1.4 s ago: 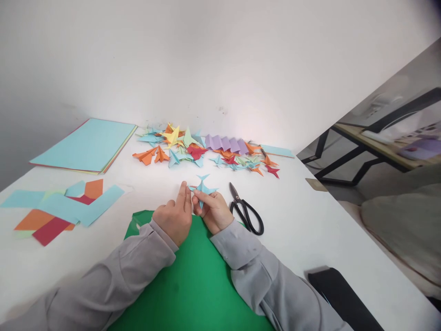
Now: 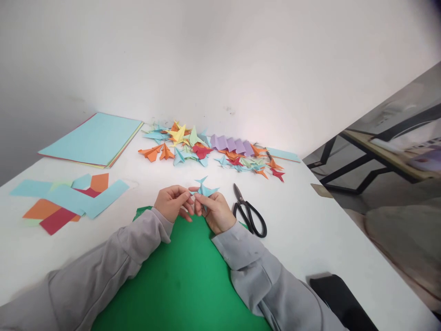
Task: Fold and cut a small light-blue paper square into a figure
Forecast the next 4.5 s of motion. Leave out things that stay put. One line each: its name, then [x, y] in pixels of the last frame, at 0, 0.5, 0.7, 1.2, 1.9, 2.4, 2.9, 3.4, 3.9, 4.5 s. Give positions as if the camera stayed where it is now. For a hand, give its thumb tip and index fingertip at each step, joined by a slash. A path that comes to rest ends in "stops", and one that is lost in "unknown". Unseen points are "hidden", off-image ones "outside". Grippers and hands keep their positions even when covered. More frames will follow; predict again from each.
left hand: [196, 192]/[191, 199] [193, 188]/[191, 196] [196, 192]/[192, 199] [197, 192]/[191, 196] [194, 196]/[188, 197] [198, 197]/[192, 195] [197, 196]/[192, 199] [195, 189]/[192, 196] [192, 185]/[192, 193] [197, 197]/[196, 190]
right hand: [194, 193]/[198, 205] [195, 192]/[197, 200] [194, 192]/[197, 202] [194, 192]/[193, 197] [194, 193]/[189, 192] [195, 192]/[196, 198] [195, 192]/[193, 192] [194, 193]/[197, 205] [195, 192]/[194, 192] [189, 205]/[186, 183]

